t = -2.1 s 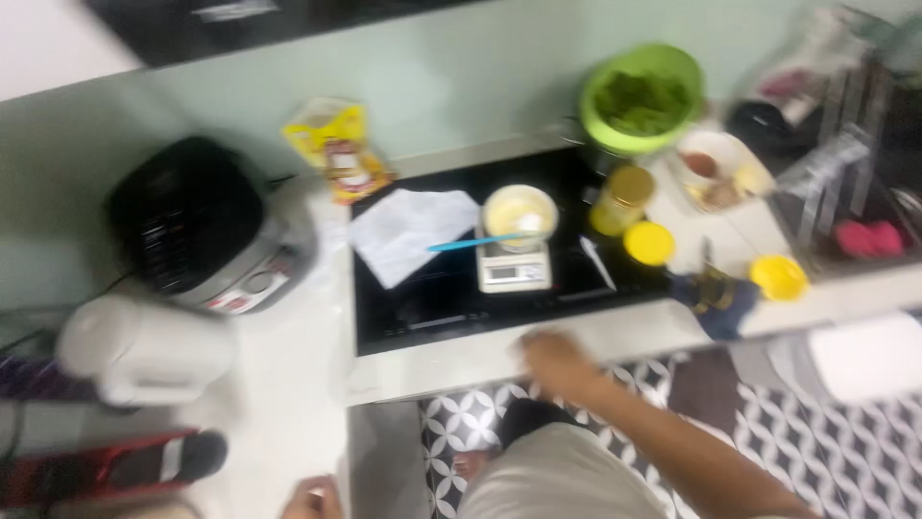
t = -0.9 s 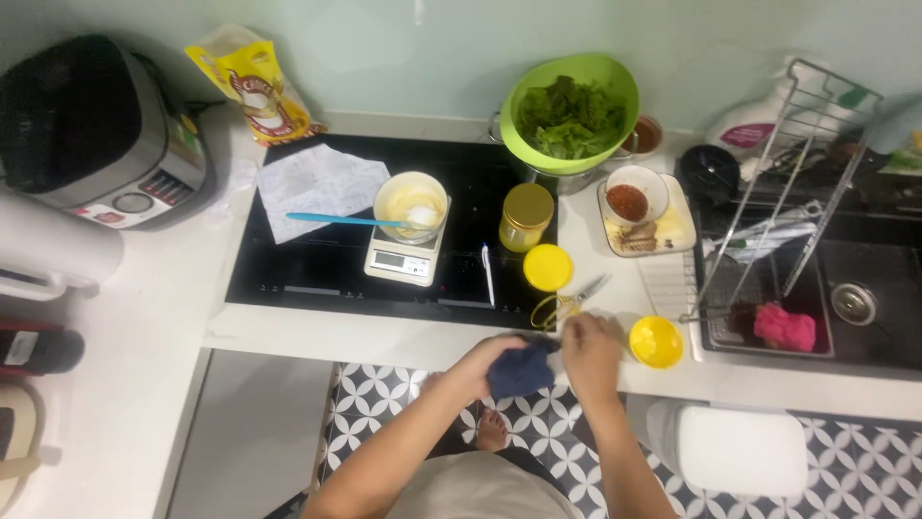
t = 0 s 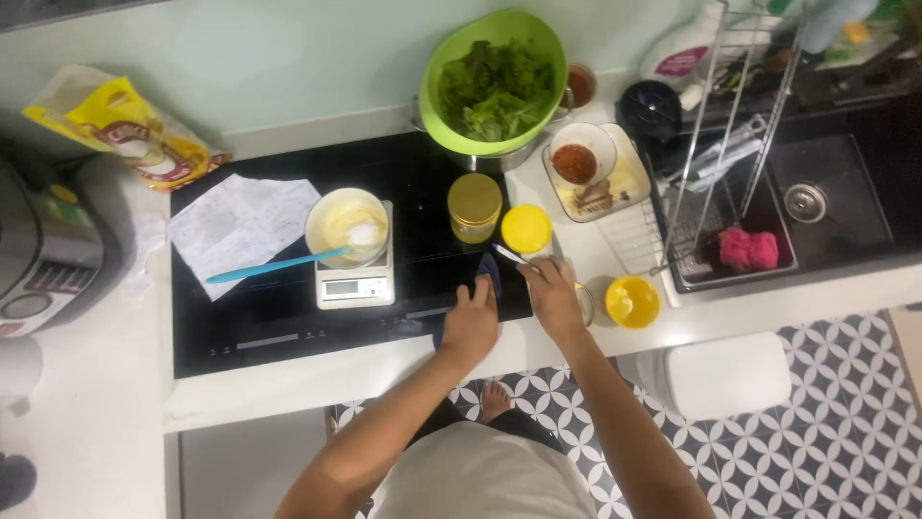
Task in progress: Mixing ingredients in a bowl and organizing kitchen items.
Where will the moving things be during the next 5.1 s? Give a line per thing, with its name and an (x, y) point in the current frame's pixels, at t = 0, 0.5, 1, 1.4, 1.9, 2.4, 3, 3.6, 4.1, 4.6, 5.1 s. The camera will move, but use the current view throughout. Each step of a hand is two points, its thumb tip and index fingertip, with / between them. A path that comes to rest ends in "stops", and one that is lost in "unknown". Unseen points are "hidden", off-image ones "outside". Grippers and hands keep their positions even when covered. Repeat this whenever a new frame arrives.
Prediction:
white mixing bowl: (347, 228) (347, 228) (347, 228) (347, 228) (345, 239) (333, 275) (338, 306) (328, 319) (342, 324) (338, 318) (344, 314)
blue spatula: (288, 262) (288, 262) (288, 262) (312, 256) (270, 258) (242, 298) (267, 337) (283, 367) (261, 358) (261, 384) (248, 340)
dark blue cloth: (486, 275) (522, 315) (540, 315) stops
left hand: (488, 312)/(484, 280) (522, 357)/(518, 320) (522, 297)/(500, 270) (268, 270)/(281, 244) (232, 282)/(240, 267) (134, 378)/(187, 307) (222, 429)/(224, 362) (226, 458)/(233, 383) (183, 449)/(177, 410) (189, 407)/(221, 402) (178, 417)/(200, 340)
right hand: (533, 283)/(520, 267) (604, 300)/(666, 273) (617, 314)/(662, 290) (414, 294)/(412, 262) (372, 262)/(379, 243) (357, 296)/(353, 273) (386, 288)/(351, 282) (378, 295)/(337, 294) (402, 286)/(347, 300) (380, 287)/(349, 290) (392, 285)/(353, 288)

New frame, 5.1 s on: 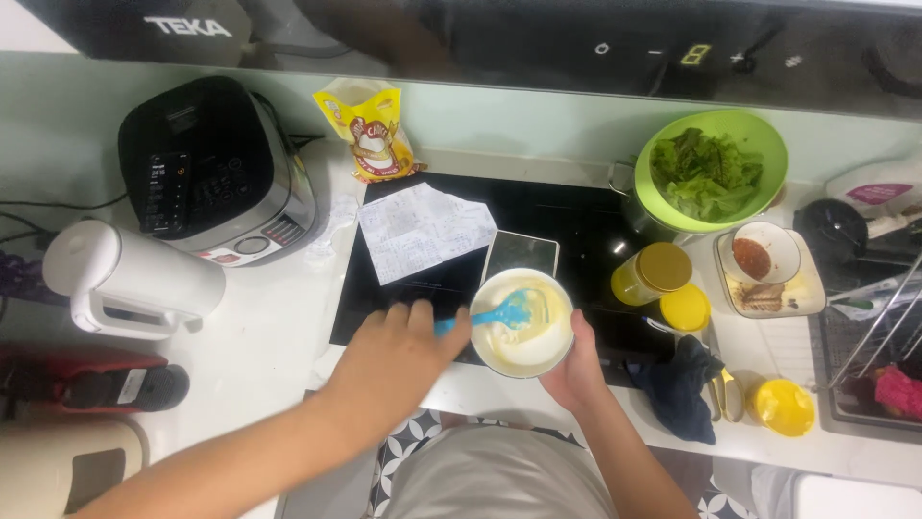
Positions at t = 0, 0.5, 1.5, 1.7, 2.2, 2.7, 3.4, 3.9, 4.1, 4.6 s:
white mixing bowl: (521, 323) (512, 320) (511, 333) (516, 327) (526, 310) (519, 303) (514, 322) (513, 313) (507, 316) (513, 311)
blue spatula: (475, 319) (477, 357) (511, 325) (468, 303) (467, 332) (475, 317) (510, 322) (478, 360) (464, 307) (461, 304)
left hand: (413, 366)/(456, 305) (445, 413)/(448, 365) (444, 357)/(445, 324) (422, 330)/(420, 322) (429, 359)/(437, 354) (437, 379)/(438, 361) (446, 364)/(447, 321) (448, 375)/(446, 385) (468, 331)/(459, 340) (415, 331)/(418, 325)
right hand: (577, 310)/(529, 303) (569, 313)/(522, 300) (565, 306)/(515, 308) (568, 308)/(521, 301) (582, 296)/(536, 287) (579, 298)/(530, 284) (571, 297)/(526, 296) (564, 300)/(528, 290) (559, 303)/(521, 295) (563, 289)/(532, 274)

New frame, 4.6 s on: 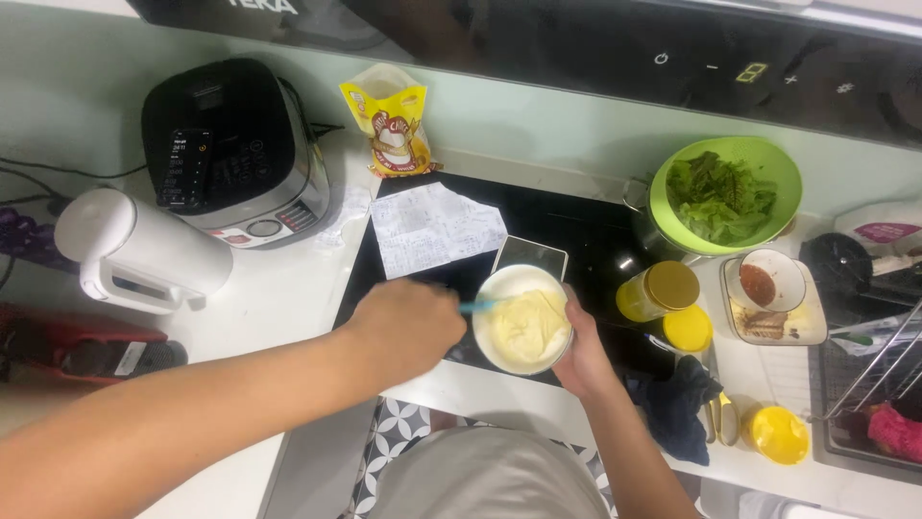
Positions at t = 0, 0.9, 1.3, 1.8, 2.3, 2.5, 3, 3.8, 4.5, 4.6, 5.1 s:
blue spatula: (474, 307) (513, 335) (489, 332) (491, 325) (489, 326) (498, 310) (502, 306) (486, 348) (488, 355) (511, 343) (538, 345)
left hand: (428, 331)/(430, 325) (456, 389)/(461, 374) (451, 413)/(455, 379) (454, 419)/(454, 386) (461, 406)/(460, 388) (460, 402)/(462, 385) (459, 395)/(459, 374) (452, 416)/(452, 377) (452, 413)/(454, 386) (453, 406)/(455, 373) (471, 357)/(473, 326)
right hand: (571, 301)/(540, 285) (571, 300)/(523, 296) (578, 301)/(528, 293) (581, 300)/(527, 295) (577, 299)/(520, 296) (574, 301)/(519, 299) (588, 292)/(523, 296) (572, 297)/(520, 294) (573, 301)/(520, 303) (570, 301)/(519, 301) (561, 301)/(514, 304)

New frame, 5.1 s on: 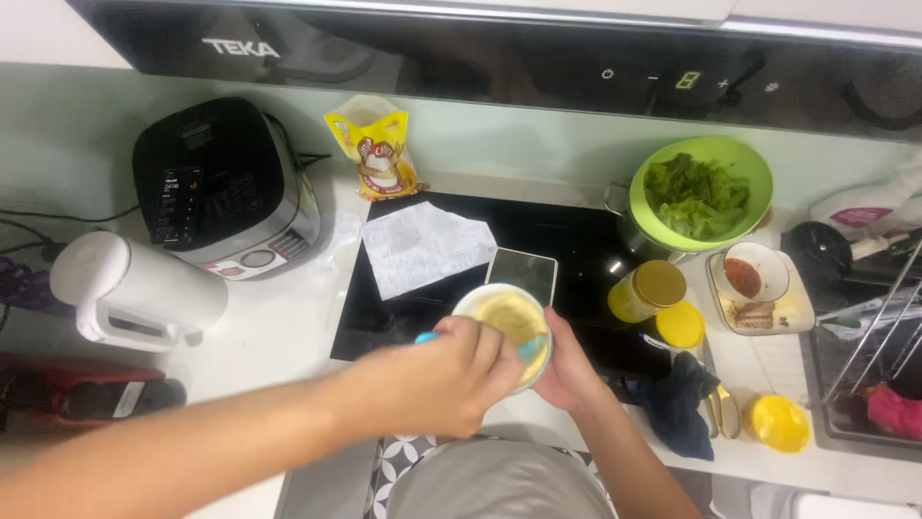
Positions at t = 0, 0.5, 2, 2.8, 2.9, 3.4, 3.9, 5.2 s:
white mixing bowl: (503, 334) (506, 349) (510, 340) (516, 346) (522, 340) (528, 341) (514, 352) (507, 340)
blue spatula: (524, 350) (464, 382) (486, 366) (513, 371) (492, 324) (501, 325) (498, 309) (500, 368)
left hand: (460, 366)/(461, 336) (419, 381)/(421, 390) (457, 409)/(459, 394) (459, 416)/(460, 402) (455, 407)/(458, 389) (452, 388)/(455, 371) (459, 334)/(467, 308) (452, 406)/(452, 396)
right hand: (550, 311)/(505, 316) (544, 320)/(521, 304) (564, 311)/(511, 309) (571, 319)/(518, 318) (572, 315)/(509, 320) (578, 321)/(523, 321) (557, 322)/(515, 325) (560, 314)/(514, 314)

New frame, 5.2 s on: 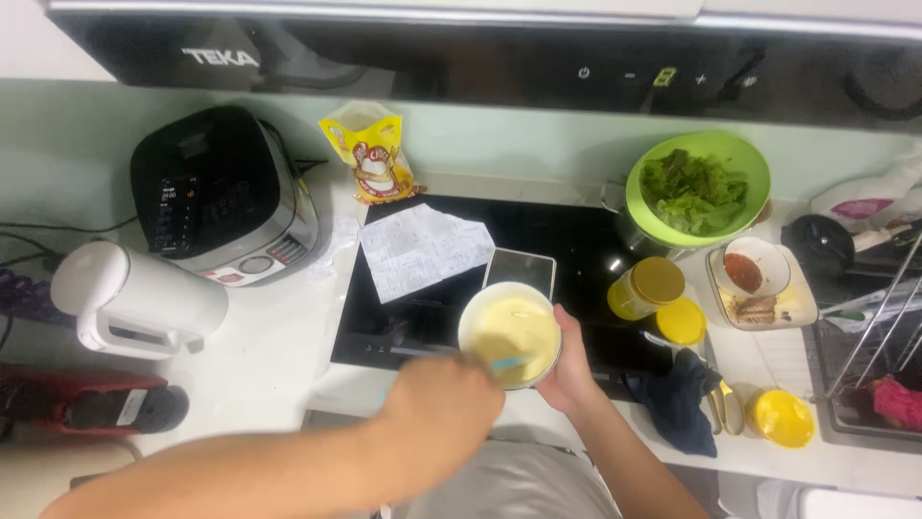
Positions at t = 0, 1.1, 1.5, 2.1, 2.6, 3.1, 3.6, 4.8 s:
white mixing bowl: (510, 334) (520, 343) (513, 333) (517, 326) (514, 333) (515, 346) (523, 310) (544, 288)
blue spatula: (503, 363) (499, 302) (493, 342) (485, 315) (483, 325) (513, 345) (487, 340) (513, 283)
left hand: (455, 402)/(455, 391) (456, 327)/(456, 311) (474, 369)/(472, 381) (452, 404)/(456, 373) (451, 419)/(453, 383) (457, 379)/(471, 335) (486, 347)/(475, 368) (490, 296)/(481, 303)
right hand: (563, 308)/(517, 308) (564, 312)/(519, 317) (560, 312)/(520, 310) (566, 310)/(523, 305) (567, 314)/(519, 313) (565, 313)/(521, 319) (572, 301)/(533, 294) (608, 368)/(621, 378)

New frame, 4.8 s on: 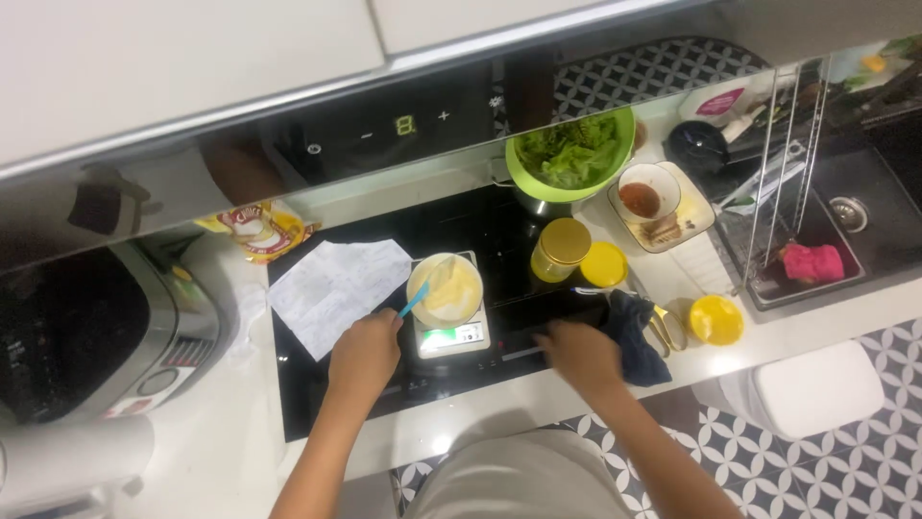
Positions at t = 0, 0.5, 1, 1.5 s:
blue spatula: (412, 301) (412, 325) (412, 325) hidden
left hand: (398, 320)/(394, 328) (379, 338)/(354, 319) unknown

